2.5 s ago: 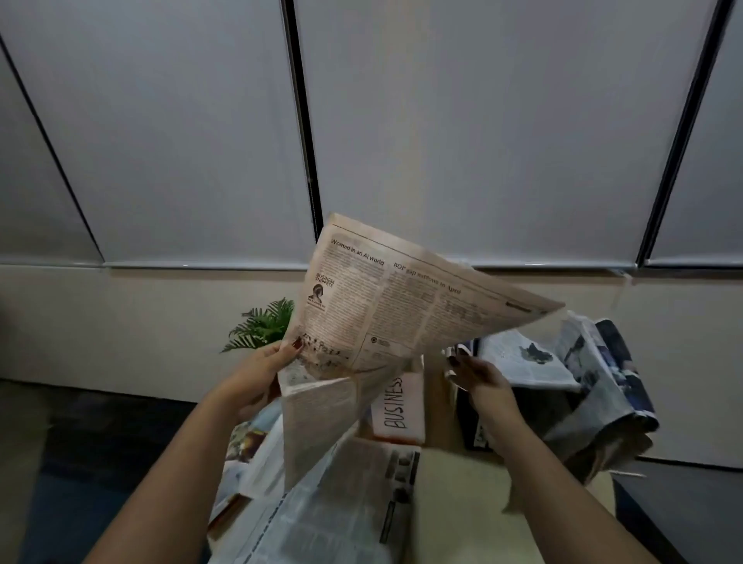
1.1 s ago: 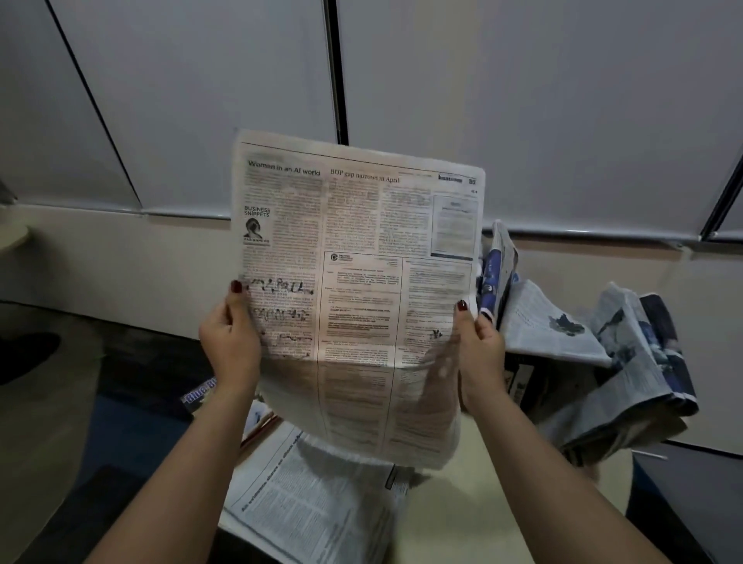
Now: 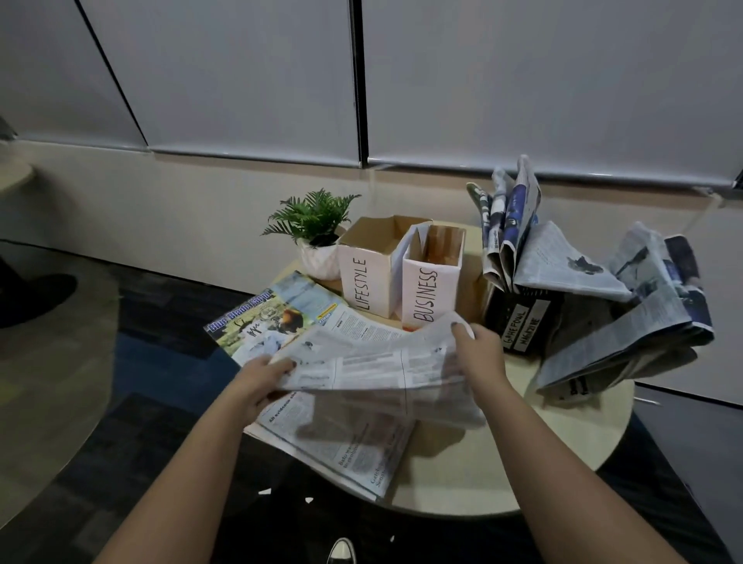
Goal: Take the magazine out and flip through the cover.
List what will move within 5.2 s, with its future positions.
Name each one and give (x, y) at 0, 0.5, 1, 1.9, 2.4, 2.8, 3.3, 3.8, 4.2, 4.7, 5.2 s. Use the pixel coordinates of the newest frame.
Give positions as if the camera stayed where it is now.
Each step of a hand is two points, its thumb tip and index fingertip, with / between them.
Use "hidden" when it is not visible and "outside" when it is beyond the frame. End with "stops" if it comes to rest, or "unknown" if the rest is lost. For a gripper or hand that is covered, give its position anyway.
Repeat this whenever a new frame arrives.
black-and-white text newspaper: (377, 370) (361, 371) (377, 388) (336, 377) (352, 403) (370, 401) (367, 385) stops
Lifestyle Inquirer newspaper: (565, 265) (565, 265) (565, 265) (565, 265) (565, 265) (565, 265) (565, 265) (570, 264) (568, 238) (469, 221) (446, 264)
left hand: (294, 365)/(292, 368) (284, 388)/(273, 401) (306, 406)/(274, 390) (297, 322)/(271, 323) (317, 353)/(304, 322) (345, 363)/(336, 358) (434, 293)/(426, 296) (532, 281)/(536, 256) (544, 246)/(540, 249) (414, 195)/(427, 190) (402, 253)/(371, 219)
right hand: (456, 326)/(448, 340) (443, 374)/(448, 396) (444, 396)/(457, 405) (382, 330)/(374, 321) (414, 379)/(412, 375) (417, 385)/(430, 359) (496, 316)/(497, 315) (520, 319)/(550, 293) (537, 329)/(552, 290) (561, 238)/(570, 243) (516, 271)/(514, 274)

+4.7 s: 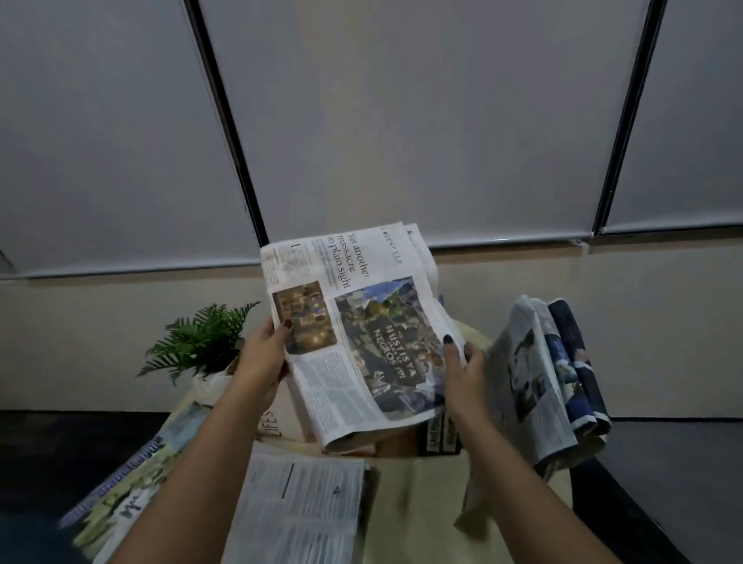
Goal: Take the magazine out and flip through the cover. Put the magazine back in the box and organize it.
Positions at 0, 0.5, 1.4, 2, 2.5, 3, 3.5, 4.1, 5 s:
Lifestyle Inquirer newspaper: (358, 331) (340, 384) (328, 395) (265, 403) (215, 460) (186, 485) (194, 401) (273, 538) outside
left hand: (287, 322)/(301, 313) (280, 395)/(248, 351) (265, 456)/(292, 429) (181, 420)/(205, 415) (140, 406)/(161, 408) (132, 413)/(140, 415) (69, 360)/(88, 357) outside outside
right hand: (447, 341)/(460, 339) (413, 382)/(413, 384) (391, 426)/(377, 428) (378, 471)/(367, 465) (337, 424)/(334, 444) (292, 430)/(299, 451) (325, 316)/(328, 303) outside/(391, 563) (472, 541)/(468, 528)

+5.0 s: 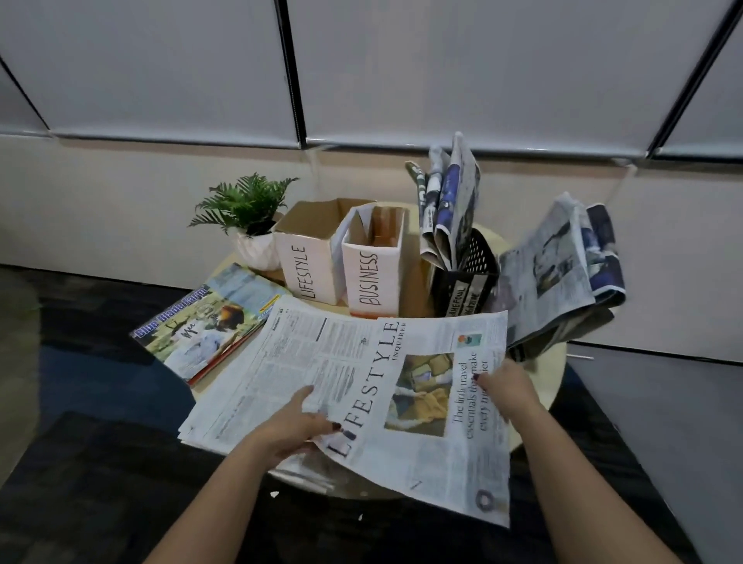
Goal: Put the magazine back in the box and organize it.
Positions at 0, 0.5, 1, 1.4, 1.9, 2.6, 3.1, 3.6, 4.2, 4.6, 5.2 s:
Lifestyle Inquirer newspaper: (420, 401) (439, 411) (440, 411) (434, 373) stops
Lifestyle newspaper with blue title and orange picture: (456, 198) (456, 198) (456, 198) (456, 198) (453, 185) (421, 192) (329, 251) (316, 255) (310, 240) (300, 223) (339, 383)
left hand: (337, 432)/(316, 387) (361, 419)/(360, 386) (365, 413)/(356, 380) (423, 252)/(417, 217) (444, 224)/(453, 215) (352, 130)/(368, 138) (226, 205)/(246, 219) (222, 217)/(239, 228) (193, 153)/(204, 186) (191, 270)/(204, 290) (263, 415)/(236, 393)
right hand: (480, 376)/(477, 369) (415, 427)/(415, 394) (405, 420)/(423, 395) (455, 278)/(475, 246) (445, 303)/(476, 261) (468, 185)/(532, 162) (387, 198)/(443, 180) (409, 225)/(404, 232) (389, 156)/(382, 168) (401, 254)/(399, 277) (420, 378)/(460, 394)

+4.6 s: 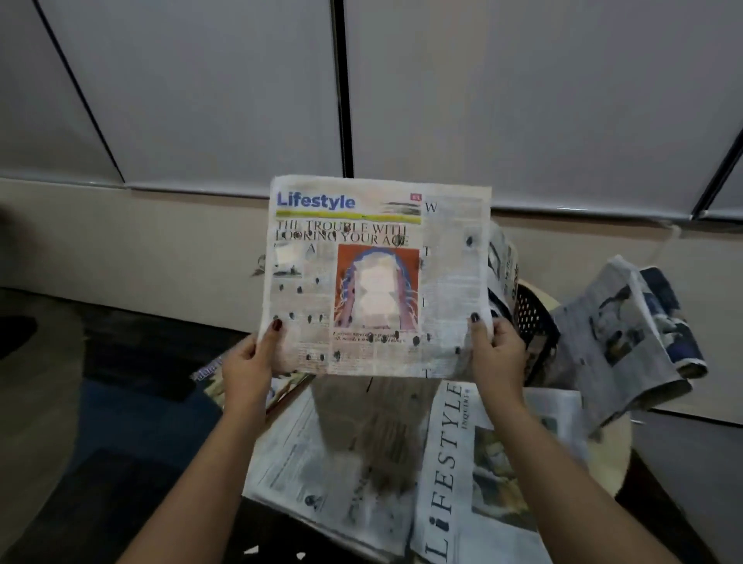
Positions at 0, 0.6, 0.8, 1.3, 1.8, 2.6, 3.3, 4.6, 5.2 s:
Lifestyle newspaper with blue title and orange picture: (377, 281) (400, 441) (404, 436) (446, 427) (462, 444) (502, 477) (518, 467) stops
Philippine Star newspaper: (503, 265) (503, 265) (503, 265) (503, 265) (503, 265) (503, 265) (502, 262) (385, 321) (375, 328)
left hand: (281, 323)/(287, 341) (328, 471)/(297, 444) (359, 467)/(323, 437) (419, 450)/(385, 426) (363, 402)/(392, 426) (450, 470)/(439, 442) (489, 289)/(501, 275) (308, 298)/(319, 310) (300, 301)/(310, 314)
right hand: (476, 316)/(473, 337) (485, 441)/(526, 460) (474, 443)/(493, 469) (514, 457)/(559, 491) (529, 484)/(568, 459) (562, 458)/(572, 440) (510, 345)/(536, 319) (463, 308)/(483, 293) (462, 320)/(454, 321)

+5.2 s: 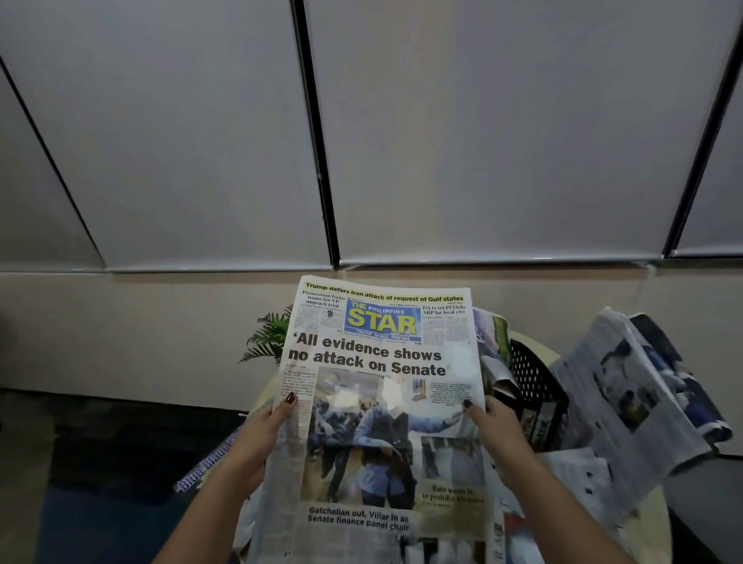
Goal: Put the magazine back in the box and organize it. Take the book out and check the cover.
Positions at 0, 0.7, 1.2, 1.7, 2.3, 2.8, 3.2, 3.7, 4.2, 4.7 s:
Philippine Star newspaper: (377, 419) (378, 338) (374, 538) (380, 539) (381, 525) (395, 509) (379, 508) (362, 553) (373, 549) (380, 548)
left hand: (294, 399)/(305, 410) (270, 377)/(284, 381) outside outside outside outside/(320, 548) (279, 514)/(281, 522) (304, 517)/(298, 490) (335, 516)/(326, 509) (514, 393)/(507, 362)
right hand: (468, 400)/(459, 402) (479, 372)/(465, 381) (483, 547)/outside (487, 547)/outside (479, 543)/(480, 550) (430, 509)/(424, 508) (426, 513)/(415, 512) (414, 528)/(432, 502) (430, 534)/(442, 519) (551, 430)/(560, 392)

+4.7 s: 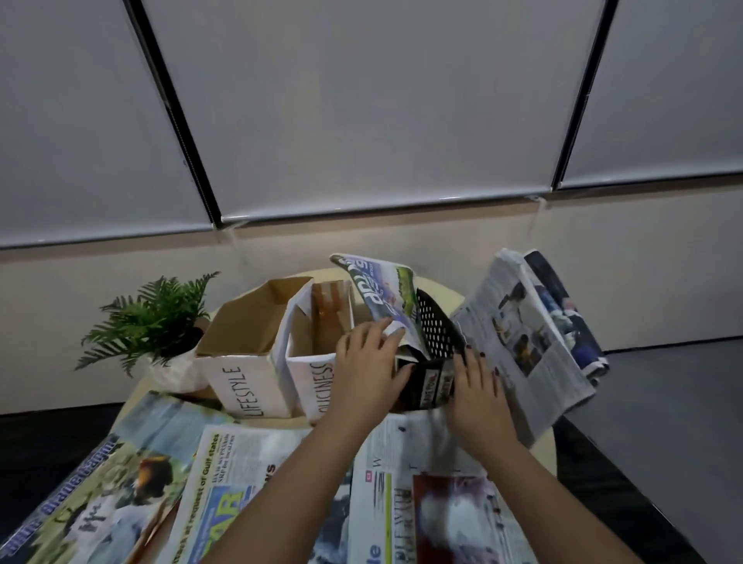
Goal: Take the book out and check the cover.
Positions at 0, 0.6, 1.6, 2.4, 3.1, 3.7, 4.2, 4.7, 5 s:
Business newspaper with blue banner: (383, 297) (396, 305) (269, 385) (284, 433) (271, 417) (332, 514) (311, 493) (258, 553) outside
left hand: (410, 361)/(403, 326) (383, 299)/(392, 289) (163, 374)/(179, 376) (151, 364)/(156, 386) (151, 523)/(158, 534) outside (197, 546)/(148, 522) (175, 515)/(162, 525) (178, 552)/(159, 555)
right hand: (451, 388)/(459, 346) (440, 389)/(459, 350) (354, 361)/(355, 347) (378, 366)/(368, 375) (408, 475)/(414, 513) (396, 516)/(407, 506) (340, 509)/(327, 495) (314, 519)/(316, 493) (318, 523)/(348, 467)

